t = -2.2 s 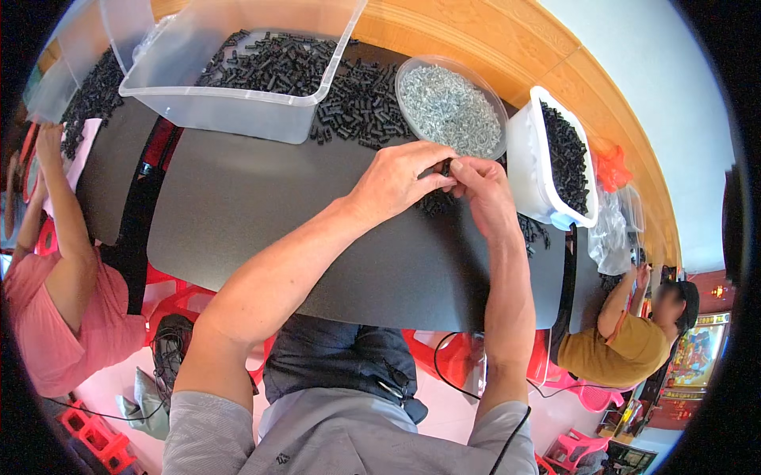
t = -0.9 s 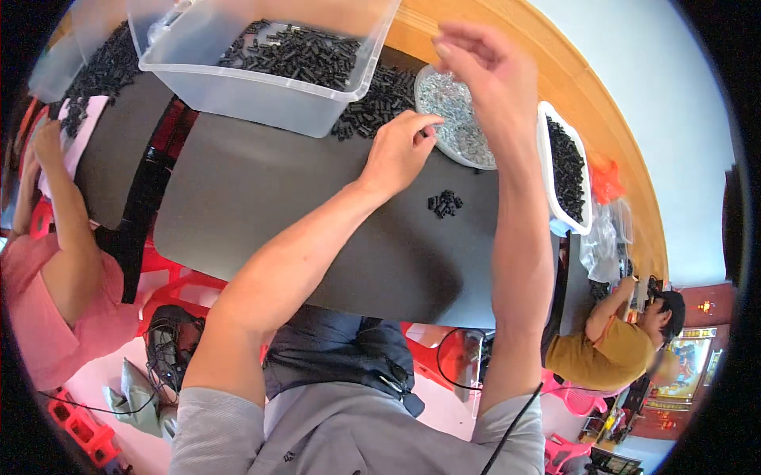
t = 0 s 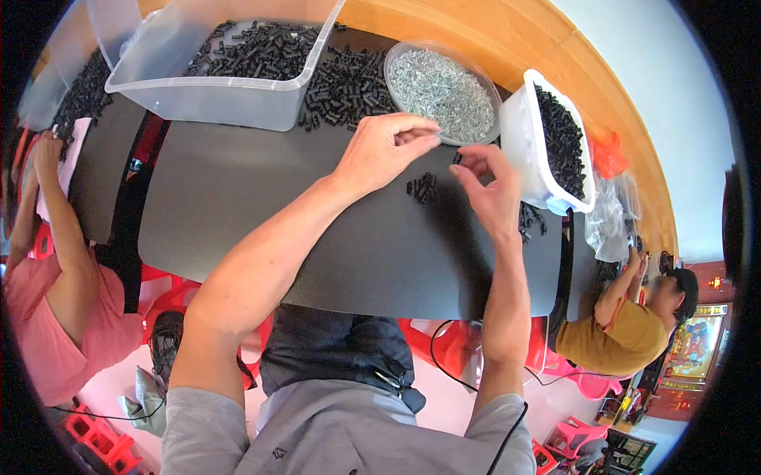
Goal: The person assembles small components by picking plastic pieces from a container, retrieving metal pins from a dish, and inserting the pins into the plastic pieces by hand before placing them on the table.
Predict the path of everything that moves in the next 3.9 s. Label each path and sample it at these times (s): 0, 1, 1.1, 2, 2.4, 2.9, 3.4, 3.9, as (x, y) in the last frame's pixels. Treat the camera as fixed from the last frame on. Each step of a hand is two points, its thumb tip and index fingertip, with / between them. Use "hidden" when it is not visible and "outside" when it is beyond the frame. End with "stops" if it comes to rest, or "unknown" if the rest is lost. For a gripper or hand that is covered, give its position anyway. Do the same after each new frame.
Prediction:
small black plastic piece: (457, 158) (422, 116) (421, 115) (421, 126) (423, 126) (427, 131) (427, 122) (428, 122)
left hand: (428, 138)/(431, 125) (417, 115)/(420, 111) (420, 118)/(422, 112) (425, 134)/(424, 124) (425, 135)/(424, 124) (429, 138)/(428, 131) (427, 127)/(426, 119) (427, 129)/(429, 121)
right hand: (455, 169)/(464, 153) (467, 122)/(462, 117) (461, 122)/(455, 116) (457, 108)/(453, 101) (453, 112)/(447, 107) (441, 128)/(436, 121) (457, 178)/(454, 168) (444, 195)/(445, 186)

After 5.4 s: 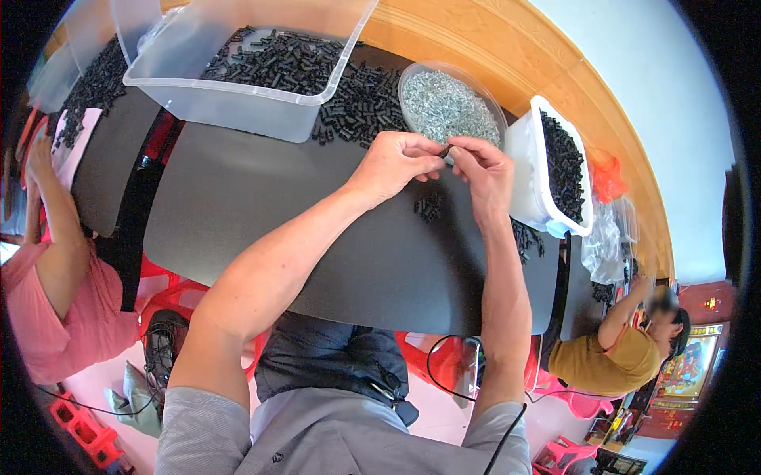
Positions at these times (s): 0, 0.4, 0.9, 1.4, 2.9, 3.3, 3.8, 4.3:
small black plastic piece: (444, 152) (443, 153) (439, 152) (444, 162) (442, 163) (442, 161) (436, 169) (435, 168)
left hand: (440, 160)/(442, 153) (440, 160)/(442, 155) (438, 158)/(442, 155) (444, 178)/(448, 142) (442, 174)/(447, 150) (444, 176)/(453, 141) (440, 183)/(451, 147) (441, 183)/(446, 150)
right hand: (453, 151)/(450, 140) (451, 152)/(449, 140) (445, 155)/(444, 143) (451, 156)/(457, 146) (448, 161)/(439, 167) (445, 160)/(437, 156) (441, 166)/(431, 165) (439, 164)/(430, 166)

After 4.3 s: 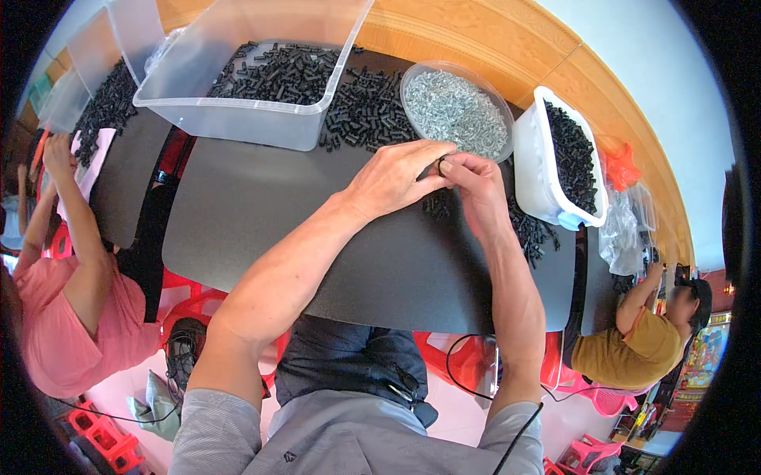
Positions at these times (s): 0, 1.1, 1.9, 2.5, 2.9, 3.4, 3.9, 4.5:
small black plastic piece: hidden hidden hidden hidden hidden hidden (442, 217) (455, 162)
left hand: (449, 181)/(451, 148) (447, 176)/(445, 155) (425, 142)/(427, 126) (435, 155)/(435, 145) (434, 167)/(436, 163) (435, 162)/(438, 156) (434, 162)/(438, 154) (449, 166)/(451, 161)
right hand: (445, 162)/(437, 165) (447, 164)/(434, 172) (440, 127)/(441, 117) (455, 205)/(452, 187) (454, 202)/(454, 190) (455, 196)/(455, 187) (451, 220)/(447, 210) (457, 169)/(463, 159)

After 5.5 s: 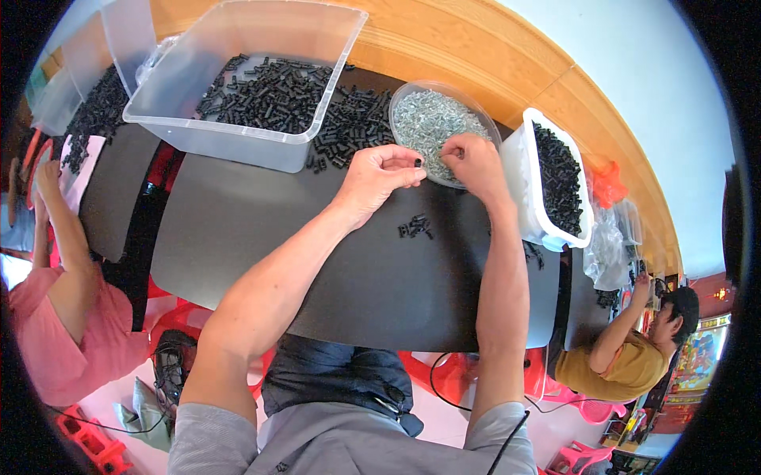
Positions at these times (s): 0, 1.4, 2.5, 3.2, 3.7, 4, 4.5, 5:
small black plastic piece: (417, 163) (425, 160) (430, 167) (430, 165) (430, 167) (428, 168) (430, 176) (429, 179)
left hand: (422, 171)/(419, 161) (425, 165)/(426, 159) (428, 172)/(431, 166) (428, 173)/(429, 166) (427, 174)/(428, 168) (426, 173)/(427, 167) (433, 188)/(437, 152) (433, 192)/(438, 162)
right hand: (450, 154)/(447, 151) (433, 155)/(429, 149) (456, 170)/(450, 161) (440, 160)/(436, 153) (439, 161)/(435, 155) (435, 163)/(431, 157) (436, 164)/(444, 152) (436, 169)/(445, 156)

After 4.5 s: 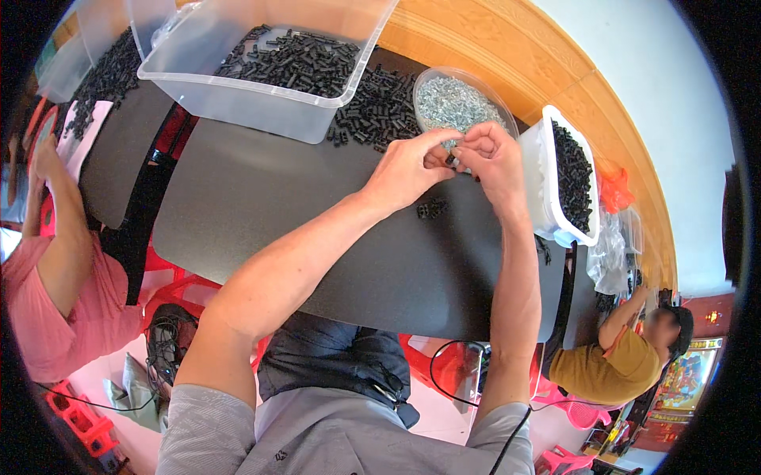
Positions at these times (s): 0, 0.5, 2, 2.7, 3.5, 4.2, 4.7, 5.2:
small black plastic piece: hidden hidden hidden (446, 204) (469, 171) (448, 143) (443, 145) (443, 154)
left hand: (452, 172)/(459, 136) (453, 175)/(460, 146) (432, 136)/(439, 117) (438, 145)/(443, 133) (460, 171)/(462, 162) (442, 145)/(448, 139) (446, 150)/(447, 141) (444, 158)/(445, 148)
right hand: (457, 148)/(465, 137) (457, 153)/(467, 141) (421, 32)/(418, 17) (457, 208)/(456, 198) (468, 179)/(474, 171) (491, 151)/(492, 146) (469, 144)/(471, 143) (470, 144)/(465, 139)

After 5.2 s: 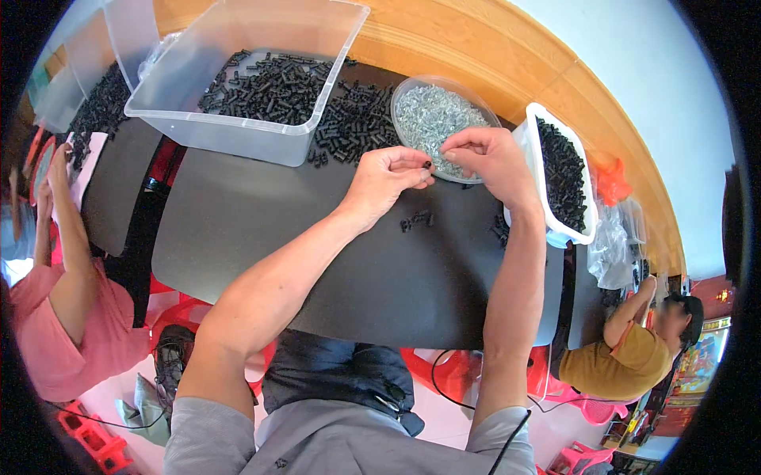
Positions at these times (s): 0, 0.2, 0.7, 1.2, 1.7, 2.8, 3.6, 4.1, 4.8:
small black plastic piece: (426, 165) (428, 163) (428, 155) (424, 149) (439, 173) (441, 171) (443, 186) stops
left hand: (427, 169)/(428, 158) (427, 170)/(428, 161) (427, 161)/(428, 151) (426, 155)/(426, 145) (437, 180)/(439, 169) (436, 176)/(437, 172) (443, 199)/(451, 167) (445, 199)/(449, 171) (448, 206)/(455, 172)
right hand: (451, 153)/(445, 148) (440, 159)/(436, 156) (448, 167)/(446, 162) (428, 220)/(425, 214) (458, 172)/(457, 162) (444, 170)/(446, 161) (449, 178)/(455, 171) (456, 176)/(456, 177) (448, 181)/(443, 185)

